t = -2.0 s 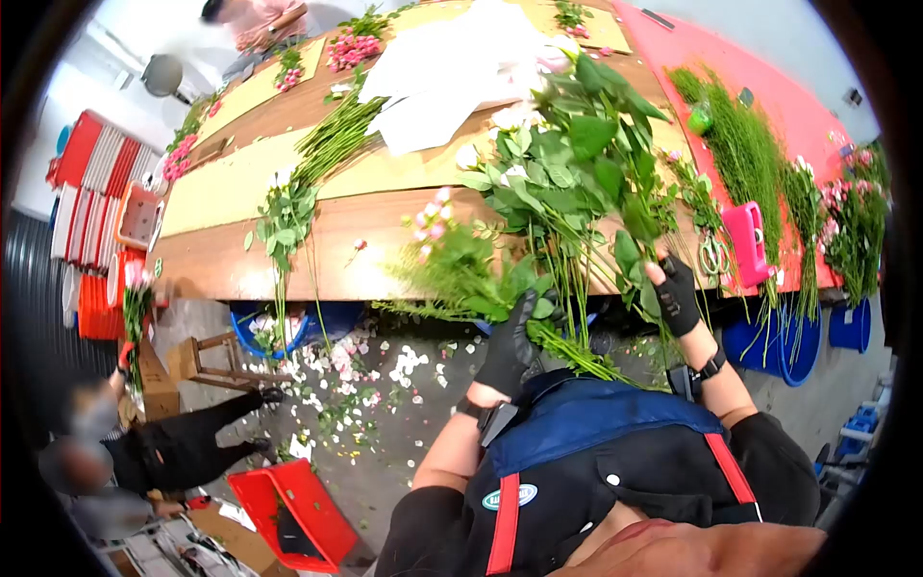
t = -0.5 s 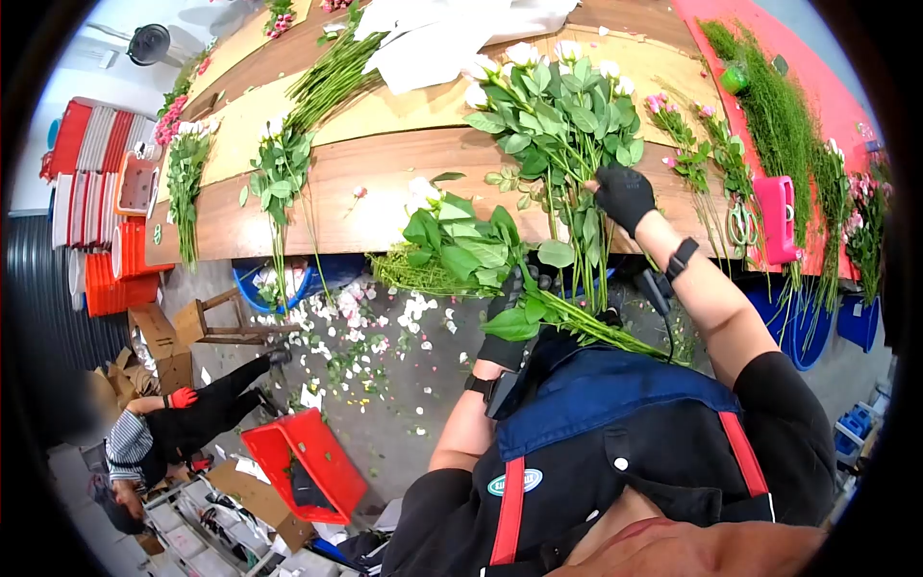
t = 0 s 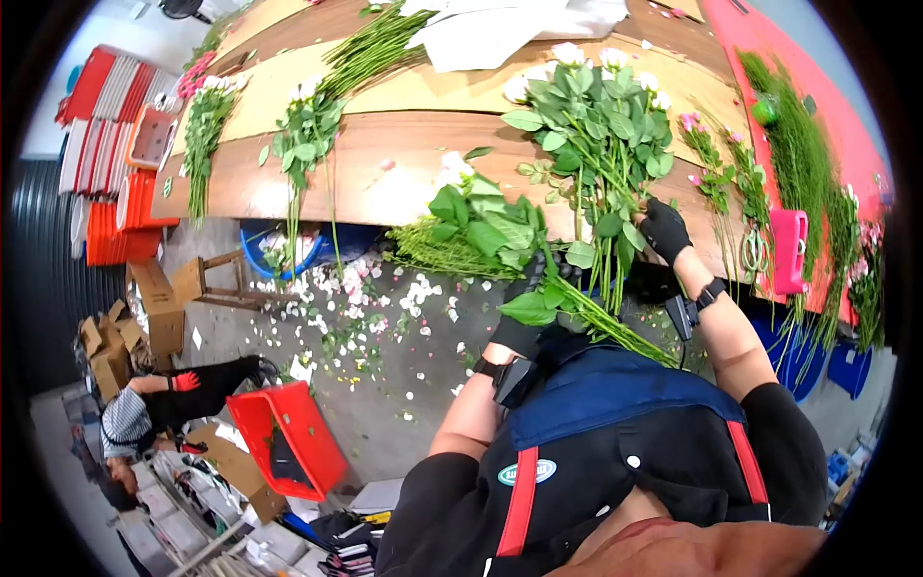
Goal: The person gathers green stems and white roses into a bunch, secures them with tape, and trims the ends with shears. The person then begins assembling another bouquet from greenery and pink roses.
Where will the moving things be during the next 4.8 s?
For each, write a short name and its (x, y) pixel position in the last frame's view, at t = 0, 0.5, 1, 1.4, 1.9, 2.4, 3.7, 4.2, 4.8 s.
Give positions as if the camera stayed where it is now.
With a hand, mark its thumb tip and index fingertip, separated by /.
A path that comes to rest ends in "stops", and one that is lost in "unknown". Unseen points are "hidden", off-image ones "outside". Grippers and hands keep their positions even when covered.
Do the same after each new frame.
bouquet of white roses and greenery: (505, 260) (538, 232) (625, 230) (767, 251) (769, 323) (760, 325) (788, 319) (794, 308) (783, 340)
left hand: (537, 258)/(547, 256) (600, 290)/(603, 281) (664, 267)/(681, 257) (771, 343)/(773, 328) (802, 340)/(808, 335) (791, 352)/(792, 343) (821, 337)/(812, 326) (817, 327)/(815, 311) (833, 361)/(823, 356)
right hand: (639, 215)/(646, 209) (657, 319)/(653, 305) (702, 324)/(688, 312) (796, 344)/(791, 319) (821, 355)/(820, 339) (836, 327)/(840, 316) (799, 322)/(798, 310) (846, 321)/(835, 322) (804, 339)/(807, 328)

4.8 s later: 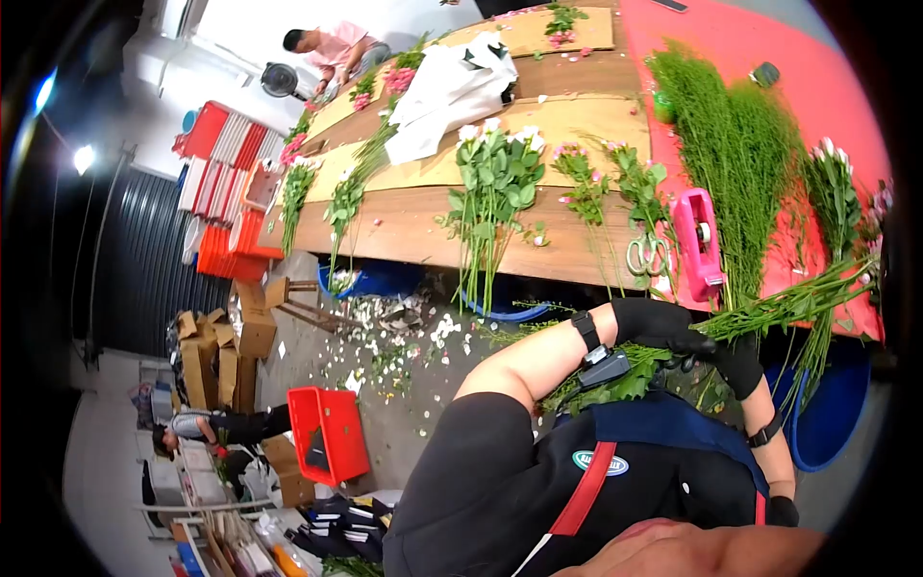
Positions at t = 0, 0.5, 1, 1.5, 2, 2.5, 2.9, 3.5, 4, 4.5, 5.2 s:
bouquet of white roses and greenery: (663, 343) (654, 311) (808, 200) (821, 234) stops
bouquet of greenery, pink and white roses: hidden hidden hidden hidden hidden hidden hidden (625, 256) (641, 227) (665, 233) (692, 259)
pink spray rose sprig: (586, 199) (586, 199) (586, 199) (586, 199) (592, 198) (576, 206) (562, 198) stops
leafy pink spray rose stem: (640, 195) (640, 195) (640, 195) (640, 195) (636, 196) (586, 202) (567, 196) (586, 191) stops
left hand: (701, 354)/(694, 351) (714, 340)/(709, 303) (791, 328)/(807, 299) (631, 301)/(620, 302) (599, 298)/(602, 301) (576, 308)/(586, 294) (566, 283)/(572, 287) (629, 239)/(641, 246) (625, 189)/(635, 189) (676, 233)/(687, 240) (707, 275)/(713, 282)
right hand: (707, 344)/(710, 328) (734, 354)/(735, 351) (831, 338)/(840, 330) (764, 290)/(769, 281) (646, 309)/(654, 308) (603, 286)/(614, 295) (608, 255)/(609, 267) (621, 307)/(629, 308) (756, 345)/(765, 344) (798, 334)/(789, 339) (741, 305)/(745, 311)

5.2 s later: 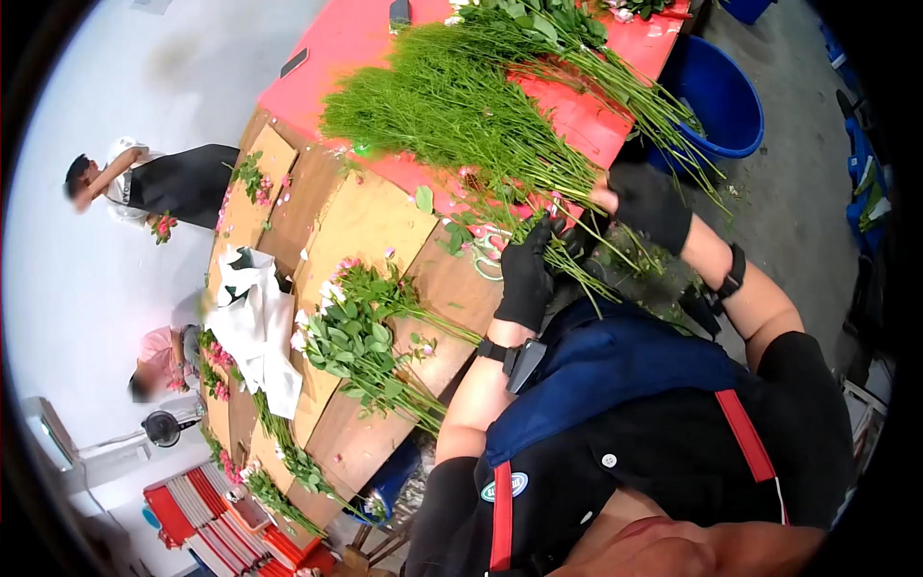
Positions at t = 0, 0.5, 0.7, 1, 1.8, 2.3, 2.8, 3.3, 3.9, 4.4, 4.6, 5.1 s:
bouquet of greenery, pink and white roses: (519, 231) (351, 256) (286, 298) (294, 329) (336, 333) (406, 337) (410, 334) (424, 331) (450, 310) (447, 341) (452, 358) (424, 423)
left hand: (542, 224)/(553, 217) (372, 282)/(381, 278) (300, 347)/(309, 349) (305, 387)/(307, 375) (387, 342)/(382, 328) (421, 337)/(427, 327) (445, 338)/(444, 325) (456, 350)/(449, 334) (497, 313)/(493, 298) (496, 360)/(501, 353) (503, 383)/(503, 379) (422, 411)/(439, 397)
right hand: (592, 212)/(600, 205) (556, 123)/(560, 119) (561, 131)/(559, 112) (458, 177)/(450, 138) (353, 339)/(370, 326) (450, 327)/(454, 329) (493, 315)/(486, 319) (519, 349)/(520, 347) (534, 351)/(534, 330) (567, 351)/(562, 336) (564, 358)/(561, 347) (540, 421)/(526, 400)

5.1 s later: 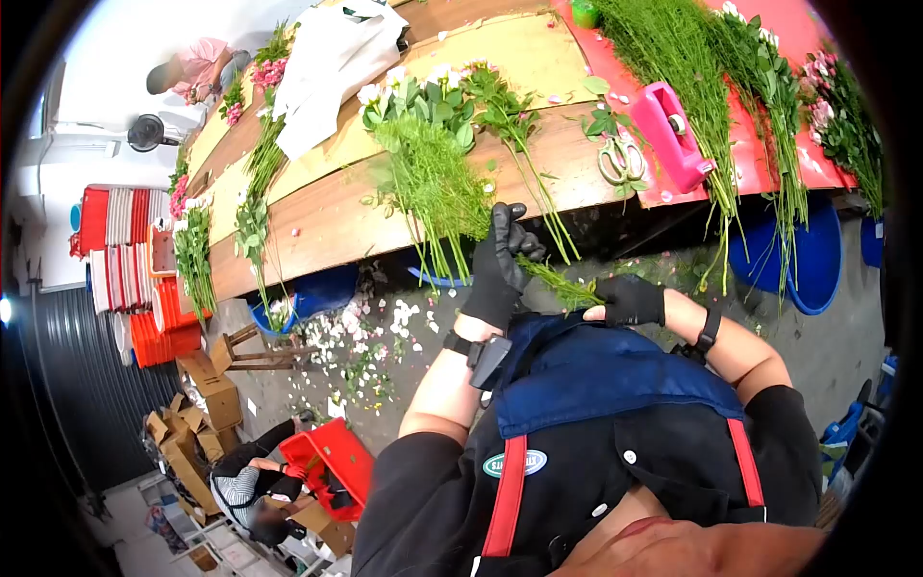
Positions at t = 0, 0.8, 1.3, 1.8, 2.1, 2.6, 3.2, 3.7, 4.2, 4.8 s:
bouquet of greenery, pink and white roses: (476, 224) (337, 235) (367, 222) (356, 233) (352, 235) (319, 262) (324, 249) (328, 235) (333, 220) (328, 227)
pink spray rose sprig: (508, 127) (504, 115) (412, 134) (339, 198) (334, 211) (302, 242) (307, 231) (310, 214) hidden hidden
leafy pink spray rose stem: (515, 120) (481, 111) (347, 141) (287, 208) (283, 221) (262, 244) (262, 233) (260, 219) hidden hidden
left hand: (495, 206)/(519, 209) (343, 227)/(352, 212) (376, 226)/(394, 214) (376, 257)/(375, 238) (377, 275)/(369, 249) (330, 253)/(344, 249) (335, 248)/(350, 244) (342, 231)/(358, 226) (345, 233)/(357, 227) (332, 237)/(347, 232)
right hand: (585, 313)/(580, 286) (532, 176)/(546, 169) (443, 225)/(453, 232) (389, 270)/(395, 265) (379, 281)/(390, 279) (418, 210)/(440, 208) (446, 181)/(455, 191) (413, 231)/(416, 231) (382, 264)/(386, 255) (373, 273)/(377, 267)

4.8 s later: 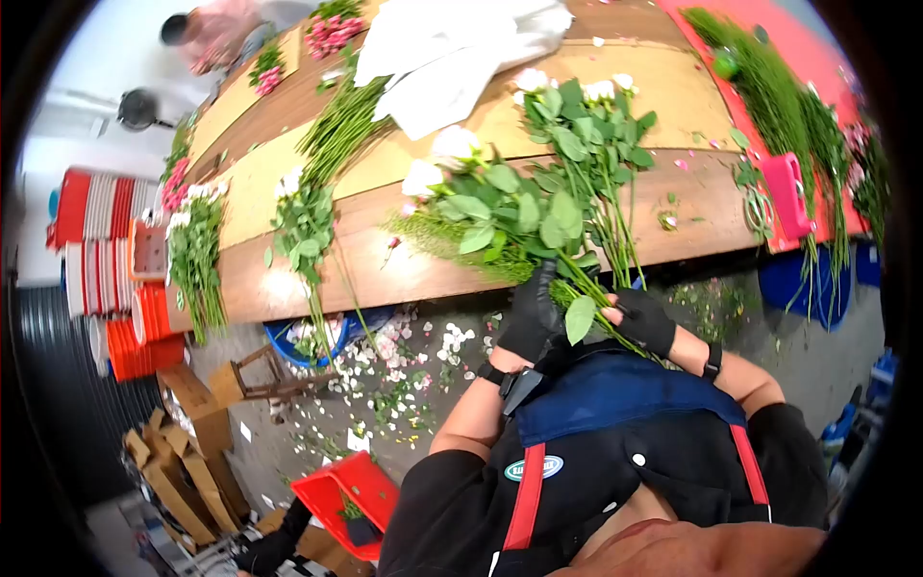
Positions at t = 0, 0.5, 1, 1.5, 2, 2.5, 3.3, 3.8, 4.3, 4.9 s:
bouquet of greenery, pink and white roses: (526, 245) (519, 266) (521, 276) (521, 275) (633, 253) (765, 241) (817, 279) (814, 255) (828, 262) (806, 242)
left hand: (548, 262)/(566, 256) (537, 261)/(550, 260) (540, 272)/(553, 269) (552, 276)/(566, 281) (644, 290)/(648, 281) (781, 294)/(782, 277) (823, 288)/(822, 276) (818, 265)/(814, 254) (842, 273)/(834, 263) (832, 250)/(823, 242)
right hand: (607, 314)/(606, 305) (596, 228)/(613, 221) (589, 223)/(601, 217) (646, 250)/(644, 244) (679, 350)/(682, 316) (768, 325)/(774, 292) (828, 292)/(828, 276) (826, 223)/(822, 220) (832, 260)/(831, 244) (818, 251)/(813, 253)

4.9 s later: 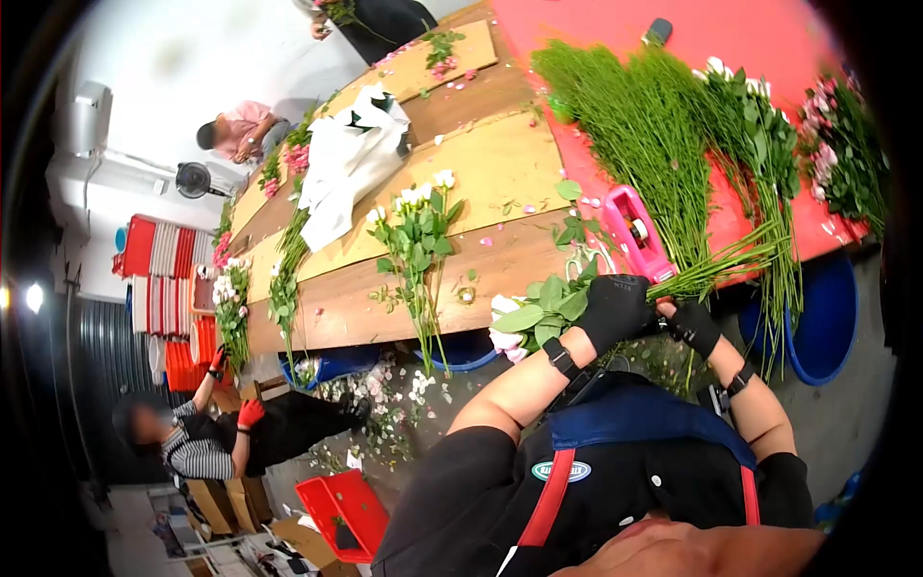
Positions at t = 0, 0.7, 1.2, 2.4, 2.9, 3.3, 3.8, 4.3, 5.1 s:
bouquet of white roses and greenery: (757, 159) (757, 159) (757, 159) (757, 159) (757, 159) (757, 159) (762, 163) (741, 153) (739, 170)
bouquet of greenery, pink and white roses: (613, 303) (539, 366) (513, 390) (797, 194) (789, 188) (788, 160) (748, 160) (720, 167) (719, 170)
slim bouquet of white roses: (779, 156) (779, 156) (779, 156) (779, 156) (779, 156) (779, 156) (779, 156) (779, 156) (815, 153)
left hand: (661, 308)/(639, 300) (557, 371)/(552, 363) (508, 417)/(525, 405) (756, 250)/(760, 241) (728, 253)/(732, 231) (795, 181)/(793, 189) (762, 168)/(765, 169) (742, 191)/(748, 191) (740, 191)/(745, 188)
right hand: (664, 309)/(660, 311) (599, 352)/(596, 329) (534, 390)/(533, 369) (794, 260)/(805, 249) (806, 265)/(812, 245) (808, 264)/(815, 247) (783, 200)/(784, 205) (776, 200)/(781, 184) (823, 212)/(827, 219)

